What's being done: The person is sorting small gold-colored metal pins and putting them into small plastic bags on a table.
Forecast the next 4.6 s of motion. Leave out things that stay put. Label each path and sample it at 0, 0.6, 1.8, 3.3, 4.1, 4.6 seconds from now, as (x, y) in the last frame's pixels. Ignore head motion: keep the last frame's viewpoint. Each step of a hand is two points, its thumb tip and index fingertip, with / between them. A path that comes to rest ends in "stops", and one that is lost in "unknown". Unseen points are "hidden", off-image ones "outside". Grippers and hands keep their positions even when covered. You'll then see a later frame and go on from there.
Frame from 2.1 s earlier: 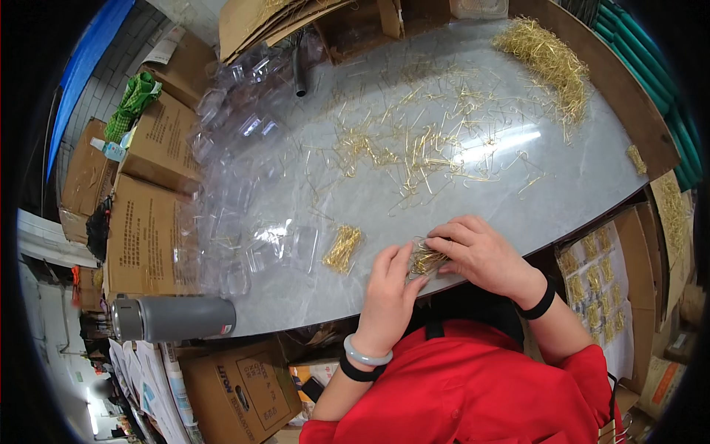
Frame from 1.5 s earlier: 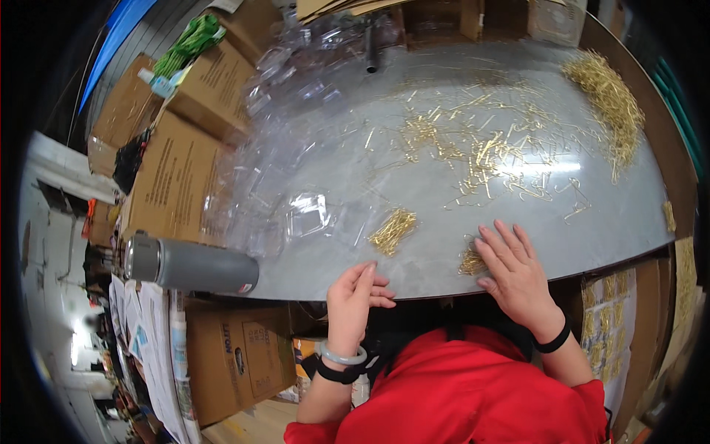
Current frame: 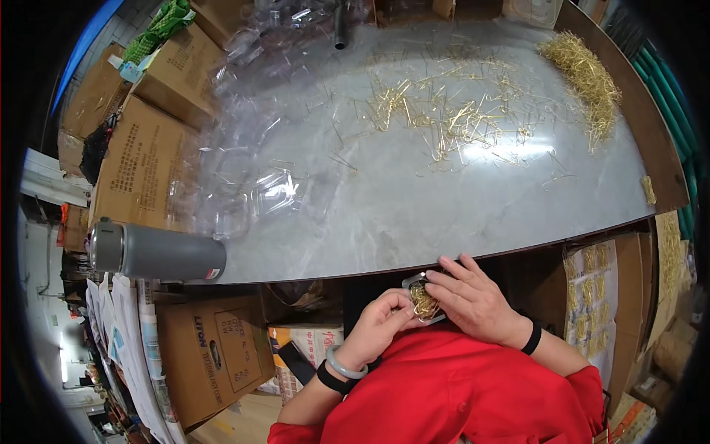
clear plastic pack of gold pins: (424, 299) (427, 241) (446, 237) (441, 238) (449, 223) (450, 223)
left hand: (409, 306)/(416, 310) (423, 261)/(401, 221) (441, 262)/(426, 222) (437, 275)/(413, 212) (448, 285)/(434, 226) (453, 272)/(429, 208)
right hand: (446, 302)/(431, 284) (441, 241)/(438, 226) (463, 231)/(465, 217) (426, 271)/(440, 219) (439, 252)/(454, 204) (442, 249)/(456, 203)

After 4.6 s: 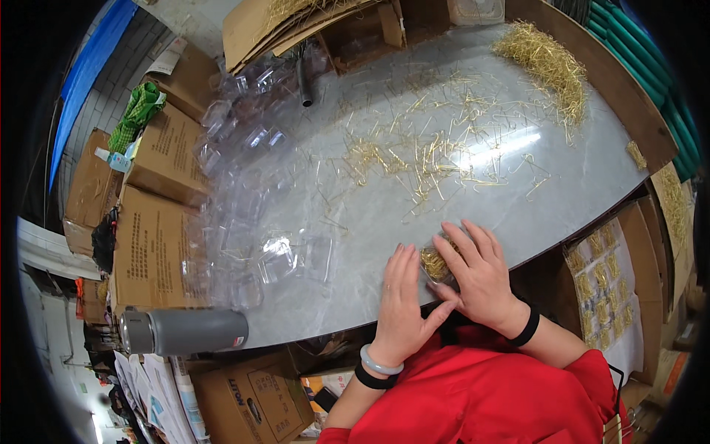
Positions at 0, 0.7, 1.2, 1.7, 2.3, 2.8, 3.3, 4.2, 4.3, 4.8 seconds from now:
clear plastic pack of gold pins: (435, 263) (451, 249) (478, 243) (621, 166) (626, 160) stops
bunch of gold pins: hidden hidden hidden hidden hidden (423, 226) (432, 218) (436, 251) stops
left hand: (452, 302)/(415, 250) (453, 286)/(432, 241) (457, 302)/(407, 243) (452, 297)/(406, 247) (449, 283)/(422, 248) (443, 276)/(421, 248) (445, 276)/(417, 244) (440, 273)/(413, 240) (439, 273)/(411, 241) (443, 277)/(423, 241)
right hand: (439, 282)/(440, 239) (466, 238)/(459, 215) (494, 228)/(494, 204) (632, 174)/(638, 169) (508, 168)/(485, 155) (444, 225)/(422, 212) (455, 227)/(432, 194) (465, 245)/(445, 232) (480, 239)/(470, 220) (453, 255)/(436, 238)

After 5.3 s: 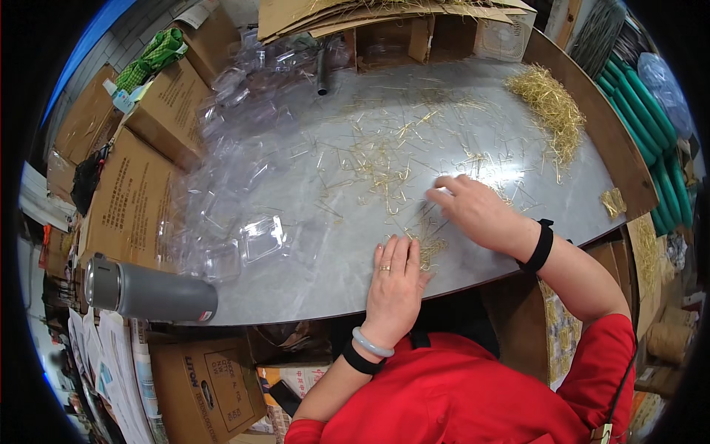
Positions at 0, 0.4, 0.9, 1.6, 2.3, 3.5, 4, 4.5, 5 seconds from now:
bunch of gold pins: (427, 251) (429, 258) (432, 263) (431, 261) (440, 262) (400, 265) (405, 261) (396, 263) (391, 250)
left hand: (426, 275)/(415, 241) (429, 277)/(414, 244) (429, 277)/(419, 247) (431, 277)/(416, 246) (430, 282)/(428, 255) (387, 282)/(382, 259) (399, 274)/(399, 247) (394, 277)/(389, 239) (397, 266)/(386, 240)
right hand: (451, 211)/(436, 197) (453, 242)/(438, 227) (411, 230)/(408, 218) (428, 190)/(424, 185) (466, 260)/(463, 242) (422, 282)/(412, 251) (418, 280)/(414, 248) (417, 273)/(411, 256) (401, 257)/(401, 236)

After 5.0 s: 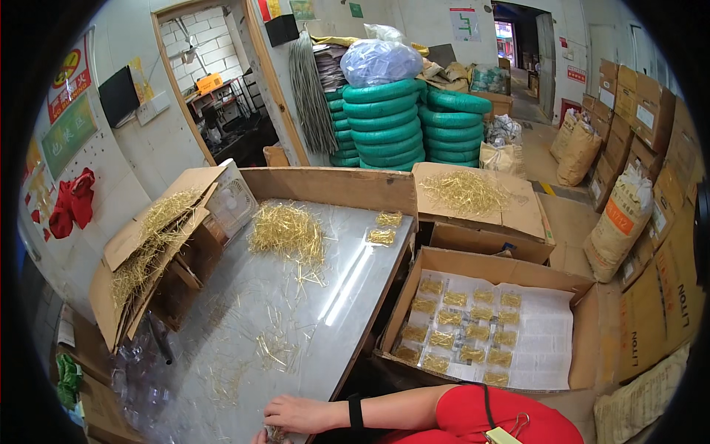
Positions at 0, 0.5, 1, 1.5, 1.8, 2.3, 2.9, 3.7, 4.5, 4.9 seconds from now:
bunch of gold pins: (274, 434) (280, 442) (293, 421) (290, 428) (286, 429) (288, 438) (281, 441) (281, 440) (282, 438) outside
left hand: (287, 439)/(267, 430) (292, 443)/(264, 429) (313, 434)/(278, 414) (306, 435)/(278, 420) (310, 438)/(270, 421) (294, 441)/(270, 422) outside outside outside outside
right hand: (283, 433)/(269, 423) (289, 442)/(267, 431) (308, 427)/(278, 411) (298, 435)/(272, 418) (308, 430)/(273, 415) (299, 443)/(267, 423) (302, 433)/(279, 431) (301, 433)/(280, 431) (301, 428)/(281, 427) (311, 441)/outside

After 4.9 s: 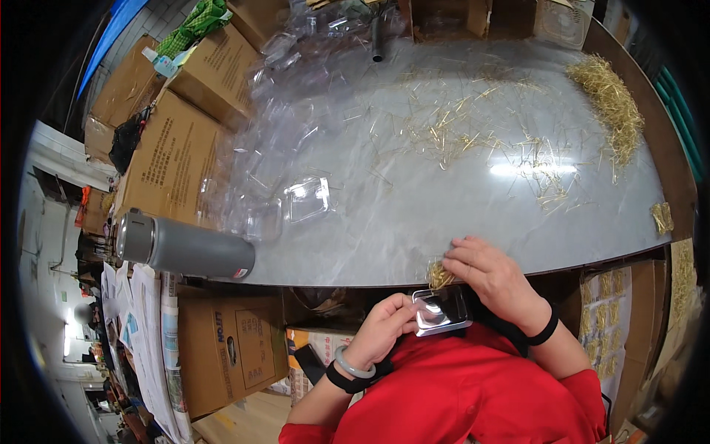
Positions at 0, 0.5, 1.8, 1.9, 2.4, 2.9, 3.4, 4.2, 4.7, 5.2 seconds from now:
small clear plastic pack: (440, 310) (433, 294) (463, 262) (458, 264) (459, 268) (392, 225) (385, 223) stops
bunch of gold pins: (440, 274) (430, 292) (461, 262) (459, 266) (459, 268) (396, 224) (386, 223) stops
bunch of gold pins: hidden hidden (549, 176) (549, 176) (549, 176) (540, 174) (529, 197) (491, 206) (486, 213) (482, 215)
left hand: (413, 305)/(419, 311) (417, 292)/(421, 287) (454, 281)/(448, 245) (453, 280)/(450, 249) (459, 289)/(453, 250) (399, 251)/(386, 215) (456, 278)/(459, 254) (467, 273)/(455, 226) (493, 272)/(467, 209) (480, 248)/(464, 211)
right hand: (468, 275)/(450, 260) (453, 298)/(441, 282) (480, 268)/(475, 246) (477, 265)/(468, 247) (460, 283)/(458, 234) (555, 191)/(526, 158) (520, 228)/(525, 188) (477, 252)/(484, 218) (512, 259)/(505, 224) (508, 233)/(499, 188)

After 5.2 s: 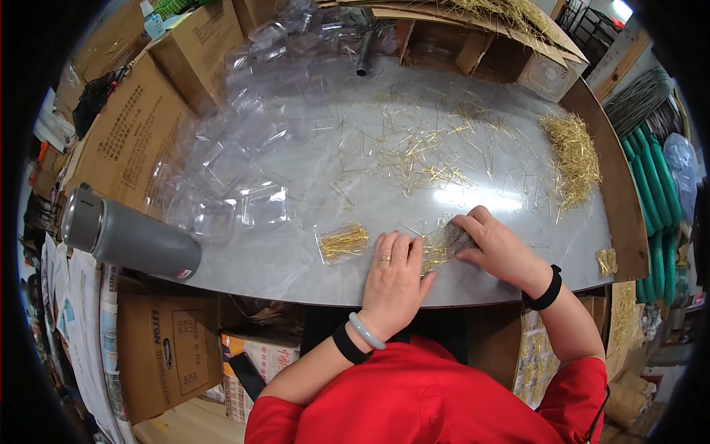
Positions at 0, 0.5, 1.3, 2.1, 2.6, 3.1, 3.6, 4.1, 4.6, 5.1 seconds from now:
bunch of gold pins: (439, 246) (436, 252) (436, 255) (439, 264) (444, 269) (441, 274) (441, 276) (434, 276) (439, 279) (445, 282)
left hand: (431, 276)/(420, 240) (415, 283)/(422, 245) (420, 286)/(430, 258) (418, 287)/(433, 262) (419, 289)/(428, 262) (415, 287)/(425, 255) (412, 289)/(423, 256) (413, 293)/(425, 273) (414, 294)/(427, 269) (425, 301)/(432, 258)
right hand: (459, 264)/(456, 222) (457, 284)/(466, 250) (457, 249)/(439, 226) (455, 269)/(464, 234) (457, 279)/(473, 253) (432, 298)/(435, 262) (433, 293)/(432, 261) (436, 281)/(432, 251) (438, 281)/(431, 247) (461, 296)/(463, 283)

